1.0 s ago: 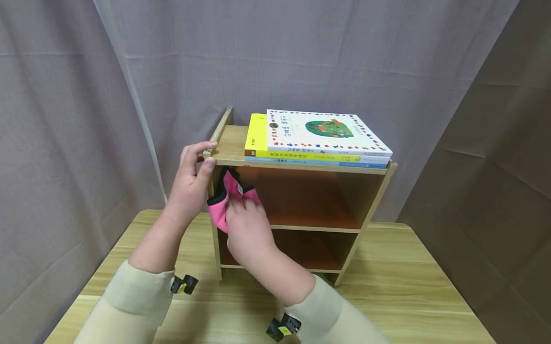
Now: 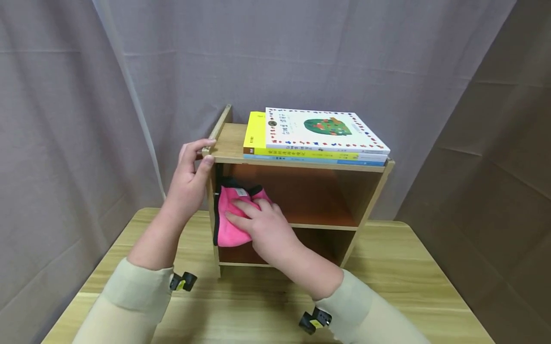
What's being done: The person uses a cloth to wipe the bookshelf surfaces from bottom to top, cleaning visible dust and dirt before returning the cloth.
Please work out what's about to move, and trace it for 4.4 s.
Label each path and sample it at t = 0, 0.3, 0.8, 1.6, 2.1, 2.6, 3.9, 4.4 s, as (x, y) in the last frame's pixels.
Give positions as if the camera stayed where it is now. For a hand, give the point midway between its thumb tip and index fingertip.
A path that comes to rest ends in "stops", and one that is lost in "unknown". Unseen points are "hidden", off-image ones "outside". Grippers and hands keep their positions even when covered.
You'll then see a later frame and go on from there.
pink cloth with black trim: (239, 214) (241, 215) (254, 217) (278, 213) (294, 214) (320, 219) (413, 188) (409, 180)
right hand: (245, 222) (250, 223) (262, 223) (283, 221) (300, 221) (323, 224) (417, 190) (410, 183)

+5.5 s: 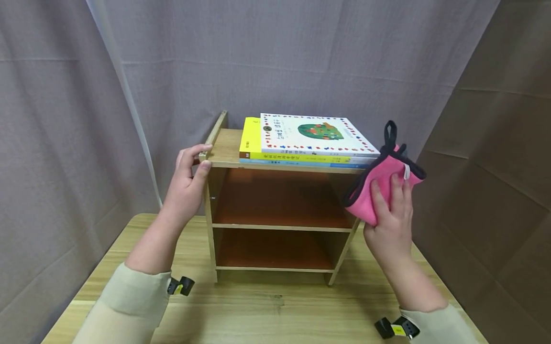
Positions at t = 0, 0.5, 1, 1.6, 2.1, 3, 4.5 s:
pink cloth with black trim: (384, 187) (377, 195) (373, 208) (369, 219) (366, 225) (360, 231) (376, 222)
left hand: (221, 154) (221, 153) (221, 153) (214, 166) (217, 219) (228, 230) (228, 233)
right hand: (379, 197) (376, 204) (371, 218) (368, 232) (365, 238) (360, 243) (380, 215)

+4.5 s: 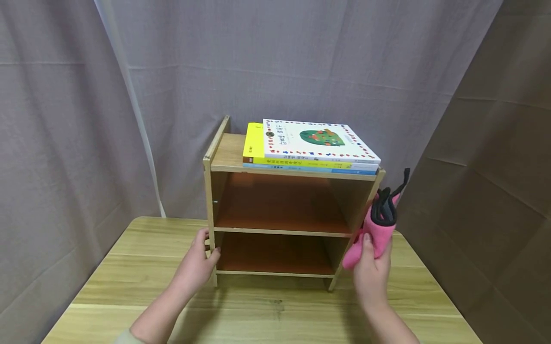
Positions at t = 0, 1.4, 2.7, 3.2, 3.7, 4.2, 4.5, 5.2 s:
pink cloth with black trim: (376, 227) (377, 193) hidden (350, 197) (344, 194) (333, 191) (328, 190) (306, 187)
right hand: (381, 221) (366, 200) unknown

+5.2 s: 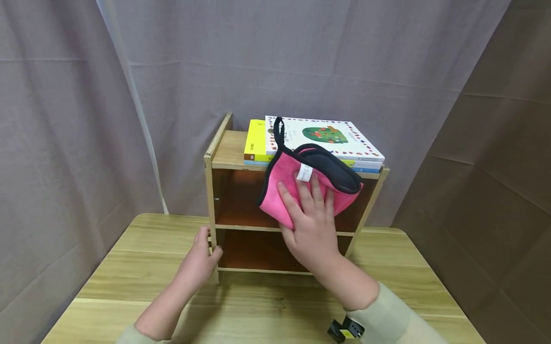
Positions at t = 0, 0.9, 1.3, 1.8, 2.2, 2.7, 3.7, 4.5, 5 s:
pink cloth with black trim: (308, 185) (282, 184) (270, 183) (247, 183) (233, 184) (230, 186) (229, 205) (233, 222) (233, 223)
right hand: (288, 202) (262, 202) (251, 203) (230, 204) (218, 205) (217, 207) (221, 226) (234, 243) (235, 240)

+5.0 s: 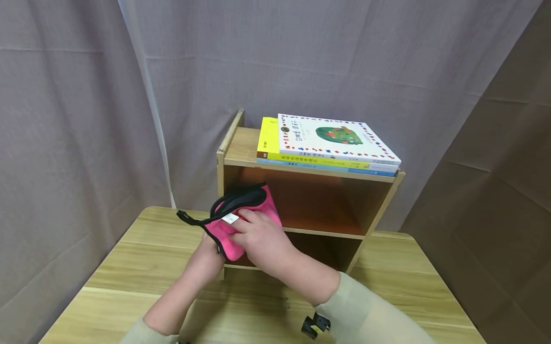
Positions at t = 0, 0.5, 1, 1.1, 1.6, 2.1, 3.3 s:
pink cloth with black trim: (242, 221) (243, 220) (244, 221) (244, 221) (243, 221) (232, 222) (239, 109)
right hand: (244, 238) (243, 234) (243, 235) (243, 237) (242, 237) (232, 246) (247, 122)

